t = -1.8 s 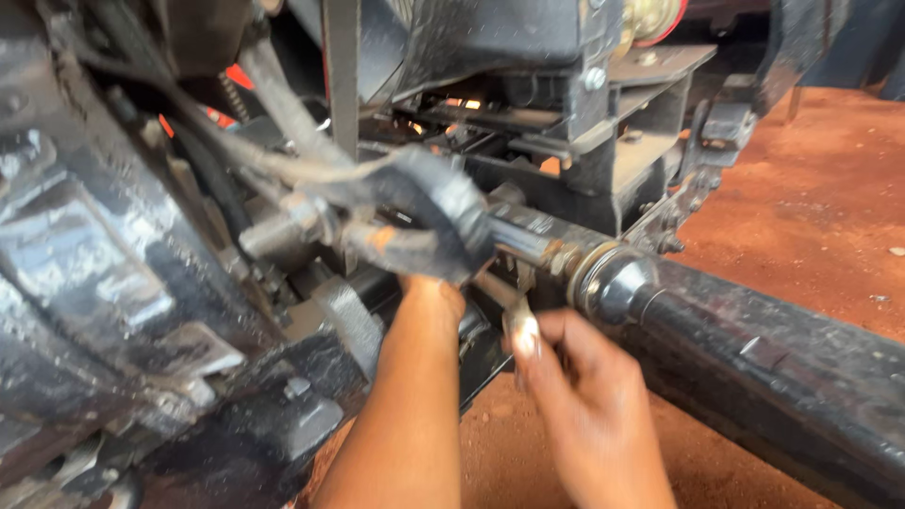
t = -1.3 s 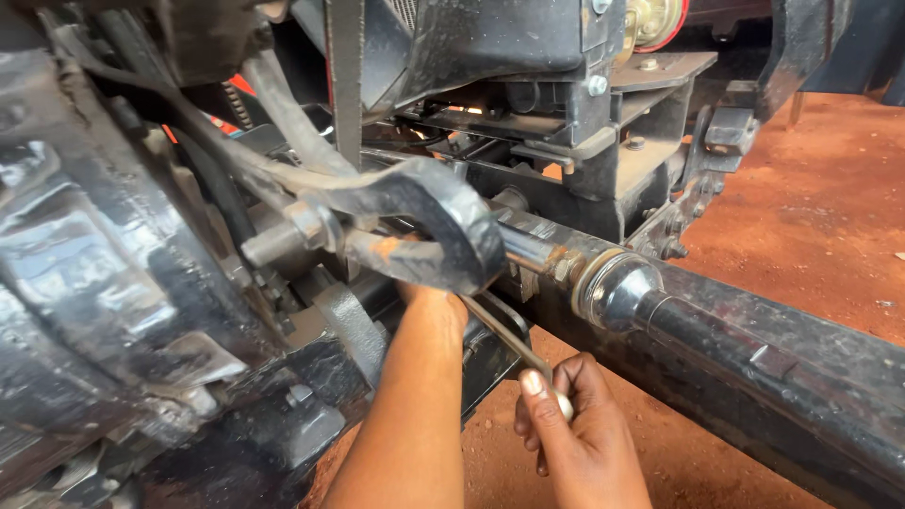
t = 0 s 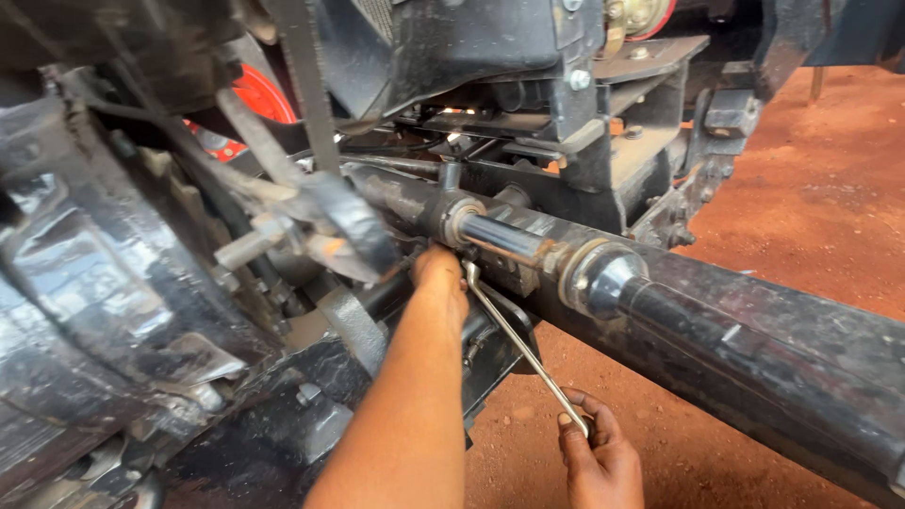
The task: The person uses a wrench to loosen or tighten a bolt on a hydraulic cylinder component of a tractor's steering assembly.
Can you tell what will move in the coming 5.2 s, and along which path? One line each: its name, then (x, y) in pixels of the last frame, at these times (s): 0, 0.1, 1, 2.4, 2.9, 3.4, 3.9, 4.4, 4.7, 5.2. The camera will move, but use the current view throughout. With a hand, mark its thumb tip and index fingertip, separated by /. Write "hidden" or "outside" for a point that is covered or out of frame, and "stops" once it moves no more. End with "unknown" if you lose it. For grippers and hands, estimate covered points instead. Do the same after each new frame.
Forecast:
silver offset ring wrench: (520, 344) (522, 343) (531, 344) (532, 350) (528, 350) (502, 335) (513, 347) (500, 334) (525, 311) (508, 326)
left hand: (443, 236)/(456, 244) (443, 238)/(456, 246) (442, 226)/(458, 241) (450, 243)/(463, 253) (452, 236)/(470, 244) (435, 249)/(455, 254) (445, 250)/(458, 253) (438, 256)/(450, 254) (443, 251)/(456, 250) (446, 250)/(460, 249)
right hand: (564, 418)/(566, 394) (564, 419)/(567, 396) (573, 418)/(574, 396) (569, 426)/(572, 402) (566, 422)/(567, 400) (543, 404)/(530, 390) (533, 402)/(551, 412) (541, 413)/(532, 439) (553, 364)/(539, 397) (557, 399)/(542, 429)

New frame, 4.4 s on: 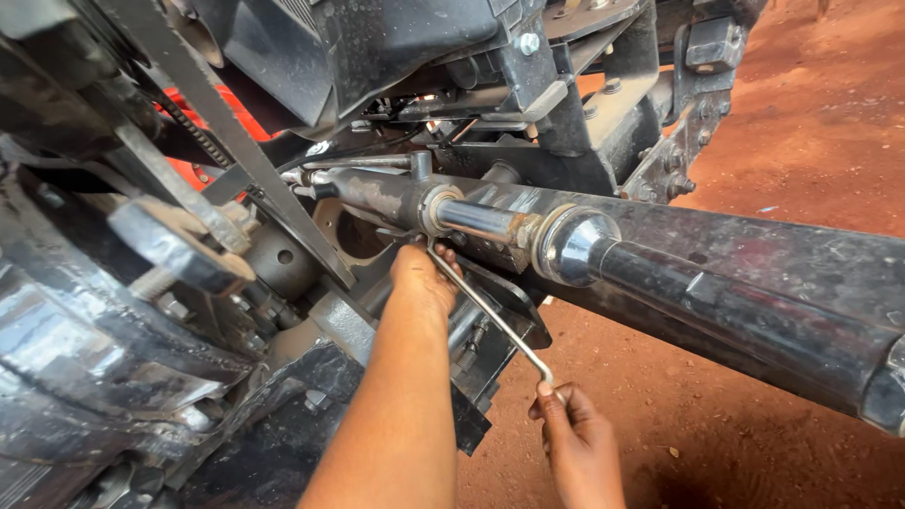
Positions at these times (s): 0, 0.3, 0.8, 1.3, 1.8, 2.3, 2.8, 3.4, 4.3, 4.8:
silver offset ring wrench: (489, 314) (501, 290) (495, 306) (492, 302) (472, 271) (493, 282) (487, 311) (515, 326) stops
left hand: (421, 244)/(431, 240) (426, 238)/(438, 235) (428, 236)/(441, 234) (417, 235)/(427, 235) (426, 237)/(437, 233) (421, 233)/(433, 229) (428, 231)/(438, 232) (420, 230)/(438, 237) (438, 229)/(440, 222) (438, 237)/(445, 231)
right hand: (540, 389)/(535, 415) (535, 340)/(528, 375) (554, 372)/(543, 405) (550, 357)/(540, 395) (526, 338)/(521, 361) (518, 356)/(522, 388) (531, 381)/(528, 412) (573, 370)/(570, 406) (593, 377)/(594, 401) (576, 381)/(587, 388)

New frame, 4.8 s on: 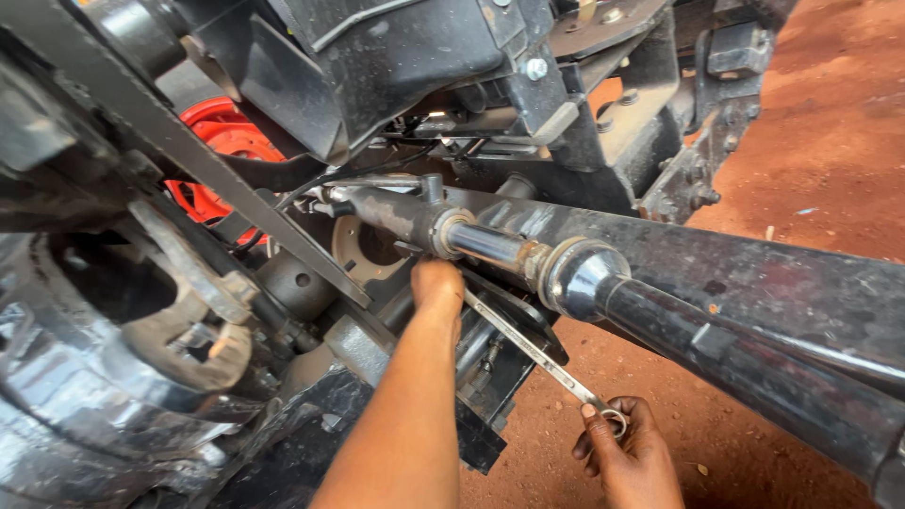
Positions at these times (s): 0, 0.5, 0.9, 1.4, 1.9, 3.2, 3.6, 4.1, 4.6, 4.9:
silver offset ring wrench: (527, 348) (511, 355) (513, 336) (497, 331) (505, 337) (498, 332) (501, 333) (496, 336) (499, 345) (493, 352)
right hand: (587, 404)/(599, 411) (562, 426)/(564, 411) (567, 400)/(571, 379) (543, 398)/(558, 384) (539, 404)/(547, 422) (539, 402)/(537, 420) (533, 415)/(535, 427) (542, 423)/(546, 446) (537, 433)/(536, 441) (526, 438)/(529, 445)

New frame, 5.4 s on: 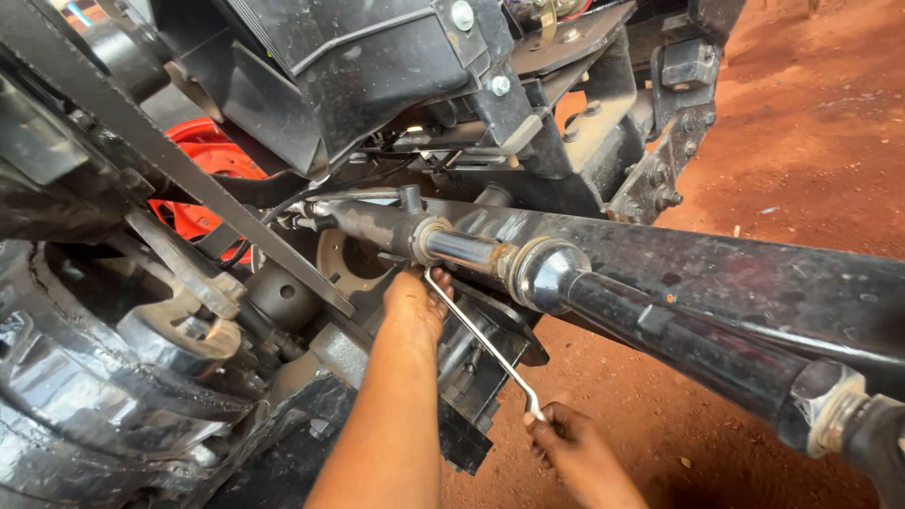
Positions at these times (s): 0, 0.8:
silver offset ring wrench: (484, 341) (504, 351)
right hand: (526, 416)/(526, 431) (556, 402)/(558, 429)

